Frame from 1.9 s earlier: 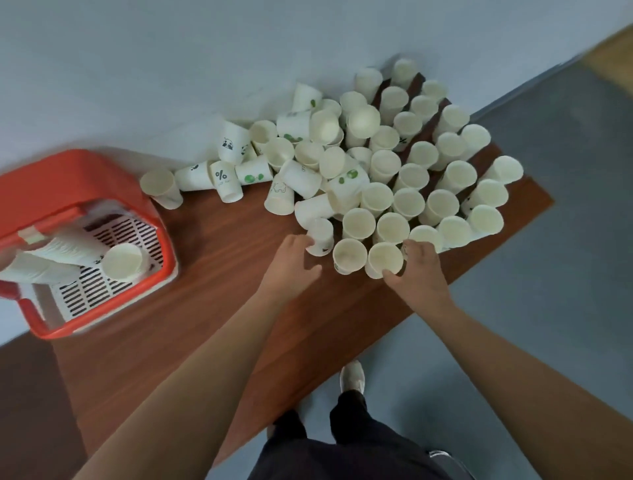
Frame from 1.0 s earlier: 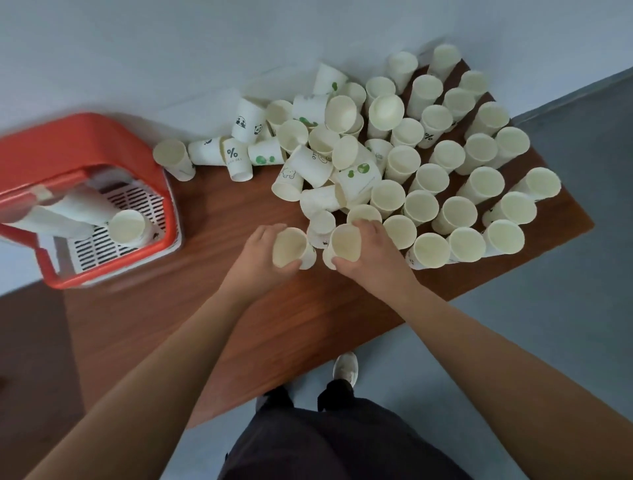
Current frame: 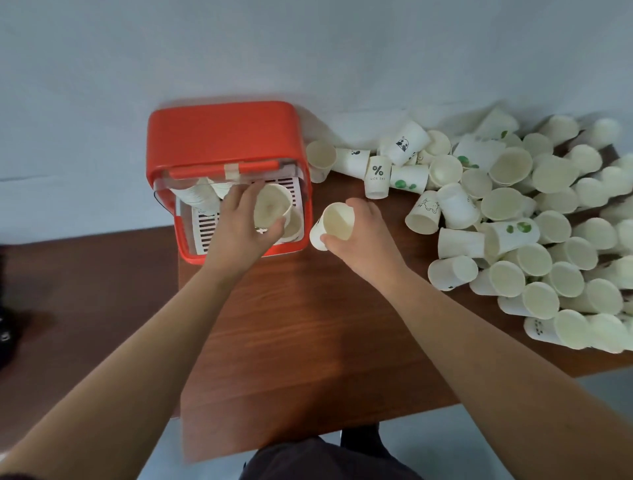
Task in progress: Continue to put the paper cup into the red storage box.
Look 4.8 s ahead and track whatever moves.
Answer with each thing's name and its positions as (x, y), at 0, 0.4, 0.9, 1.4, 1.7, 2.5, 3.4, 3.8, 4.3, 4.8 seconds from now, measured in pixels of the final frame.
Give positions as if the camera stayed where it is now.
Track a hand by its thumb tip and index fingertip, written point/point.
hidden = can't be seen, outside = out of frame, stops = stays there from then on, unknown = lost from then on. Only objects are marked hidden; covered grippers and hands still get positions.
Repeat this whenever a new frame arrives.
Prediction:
white paper cup: (272, 205) (275, 222) hidden hidden hidden hidden hidden hidden hidden hidden
white paper cup with dark print: (333, 225) (314, 206) (271, 203) (273, 220) (271, 222) (279, 222) (279, 222) (279, 222) (279, 222) hidden
paper cup with percent sign: (461, 243) (461, 243) (461, 243) (461, 243) (461, 243) (461, 243) (464, 242) (416, 213) (245, 224) (276, 218)
paper cup with green leaves: (512, 236) (512, 236) (512, 236) (512, 236) (512, 236) (512, 236) (501, 233) (479, 214) (354, 226) (322, 218)
left hand: (282, 220)/(264, 185) (285, 241)/(275, 202) (243, 211)/(255, 212) (262, 222)/(264, 214) (255, 225)/(251, 212) (465, 273)/(455, 241) (455, 257)/(451, 227) (410, 232)/(399, 201) (273, 224)/(234, 200) (291, 230)/(269, 197)
right hand: (323, 237)/(347, 200) (305, 221)/(330, 187) (256, 218)/(283, 183) (266, 241)/(281, 205) (267, 244)/(285, 207) (504, 279)/(529, 251) (513, 253)/(513, 226) (479, 231)/(489, 208) (356, 231)/(364, 206) (323, 220)/(333, 201)

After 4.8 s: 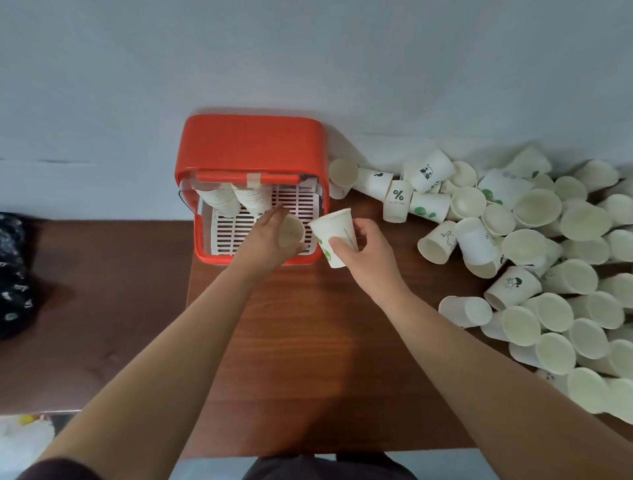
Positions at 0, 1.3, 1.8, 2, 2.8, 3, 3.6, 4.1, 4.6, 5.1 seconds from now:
paper cup with green leaves: (334, 237) (288, 227) (287, 228) (287, 228) (287, 228) (287, 228) (287, 228) hidden hidden hidden
paper cup with cartoon figure: (465, 311) (465, 311) (465, 311) (465, 311) (434, 292) (408, 278) (296, 279) (281, 228) (278, 232) hidden
white paper cup with small print: (514, 326) (514, 326) (514, 326) (514, 326) (503, 316) (455, 306) (350, 288) (346, 244) (296, 221) (284, 227)
left hand: (303, 244)/(287, 209) (281, 242)/(274, 213) (360, 306)/(361, 292) (435, 316)/(433, 288) (432, 286)/(417, 274) (397, 288)/(397, 273) (302, 261)/(286, 245) (291, 247)/(273, 207) (274, 248)/(267, 205) (271, 234)/(271, 213)
right hand: (335, 239)/(348, 221) (294, 240)/(300, 222) (457, 331)/(473, 308) (497, 345)/(525, 320) (505, 330)/(508, 329) (467, 309)/(470, 309) (344, 288)/(350, 279) (339, 246)/(367, 217) (283, 238)/(305, 201) (277, 244)/(290, 209)

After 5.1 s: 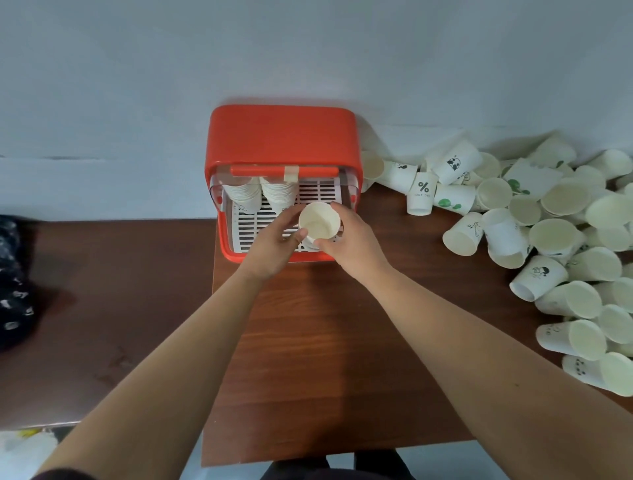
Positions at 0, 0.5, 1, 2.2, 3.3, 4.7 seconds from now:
white paper cup: (572, 338) (572, 338) (572, 338) (572, 333) (299, 225) hidden
paper cup with black markings: (598, 372) (598, 372) (598, 372) (598, 368) (409, 256) (327, 222)
left hand: (307, 229)/(304, 207) (324, 289)/(317, 271) (609, 352)/(593, 326) (588, 363)/(579, 317) (331, 245)/(283, 207) (313, 230)/(304, 216)
right hand: (315, 240)/(325, 203) (436, 292)/(444, 263) outside (616, 393)/(615, 355) (413, 273)/(424, 228) (326, 247)/(338, 207)

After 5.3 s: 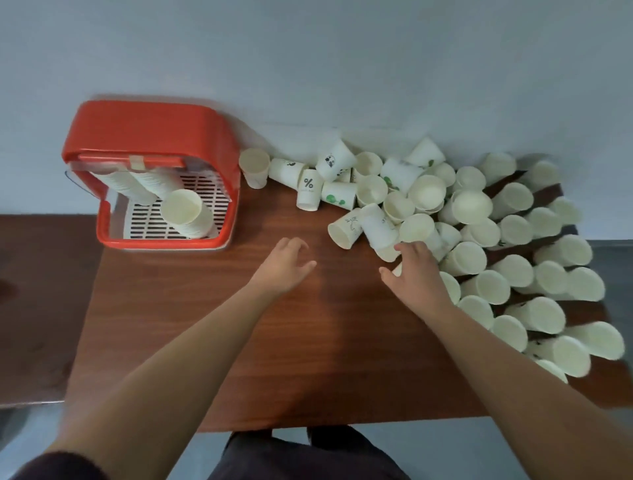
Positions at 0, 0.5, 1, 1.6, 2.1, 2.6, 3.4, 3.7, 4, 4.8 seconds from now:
paper cup with cat drawing: (346, 229) (345, 227) (328, 226) (284, 235) (140, 202) (187, 207) hidden hidden hidden hidden
paper cup with HELLO smiley: (377, 226) (371, 220) (346, 244) (327, 233) (245, 233) (241, 226) (174, 211) (180, 207) (183, 200) (183, 200)
left hand: (314, 262)/(307, 250) (347, 240)/(328, 222) (317, 224)/(314, 234) (283, 238)/(268, 235) (131, 203)/(107, 176) (195, 224)/(185, 188) (151, 204)/(165, 196) (161, 215)/(166, 196) (162, 241)/(165, 234) (275, 174)/(285, 154)
right hand: (382, 272)/(397, 253) (375, 236)/(386, 224) (348, 254)/(361, 241) (324, 237)/(336, 222) (242, 232)/(247, 215) (236, 220)/(252, 223) (171, 225)/(180, 189) (172, 220)/(191, 187) (235, 237)/(253, 223) (339, 167)/(354, 153)

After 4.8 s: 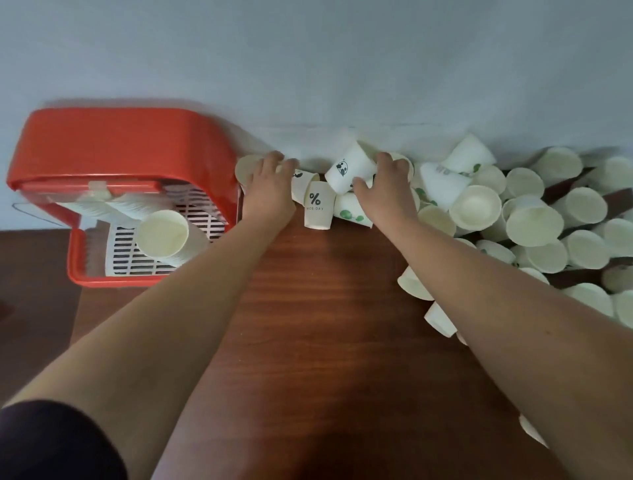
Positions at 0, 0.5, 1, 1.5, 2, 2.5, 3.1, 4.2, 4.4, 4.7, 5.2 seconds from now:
paper cup with small green print: (247, 170) (263, 174) (243, 241) (84, 228) (158, 243) hidden hidden hidden hidden hidden hidden
paper cup with panda print: (350, 167) (342, 163) (305, 212) (218, 229) (208, 223) (172, 238) (176, 207) hidden hidden hidden hidden
stack of nested paper cups: (178, 242) (178, 242) (178, 242) (178, 242) (178, 242) (178, 242) (172, 227) (187, 203) stops
left hand: (279, 190)/(290, 163) (264, 191)/(262, 184) (241, 240)/(227, 228) (114, 241)/(66, 192) (176, 273)/(156, 213) (145, 269)/(149, 233) (137, 226)/(115, 204) (95, 228)/(82, 207) (91, 230)/(84, 205) (92, 235)/(82, 207) (167, 269)/(174, 263)
right hand: (359, 178)/(377, 159) (349, 177)/(349, 169) (298, 215)/(319, 184) (198, 238)/(235, 198) (189, 230)/(229, 192) (147, 266)/(162, 211) (152, 248)/(184, 214) (159, 209)/(201, 183) (159, 208)/(200, 182) (158, 211)/(203, 187) (287, 261)/(301, 240)

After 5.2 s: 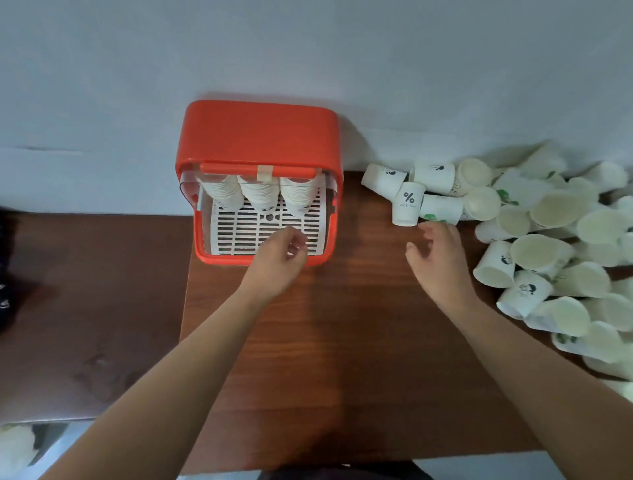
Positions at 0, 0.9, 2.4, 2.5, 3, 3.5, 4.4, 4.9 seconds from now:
paper cup with percent sign: (408, 203) (408, 211) (218, 229) (223, 224) (235, 230) (221, 239) hidden hidden
paper cup with green round prints: (441, 209) (441, 209) (441, 209) (441, 209) (441, 209) (441, 209) (367, 236) (375, 258)
white paper cup with faint print: (481, 203) (485, 214) (333, 253) (318, 248) (292, 236) (241, 224) (233, 236) (233, 236)
left hand: (301, 249)/(306, 245) (415, 216)/(390, 214) (241, 247)/(202, 206) (241, 245)/(205, 198) (246, 249)/(228, 216) (210, 227)/(208, 212) (321, 255)/(323, 244) (385, 241)/(363, 235)
right hand: (411, 246)/(420, 229) (446, 233)/(454, 211) (330, 256)/(342, 233) (315, 249)/(328, 226) (289, 236)/(303, 212) (230, 239)/(244, 195) (373, 250)/(381, 214) (389, 268)/(391, 248)

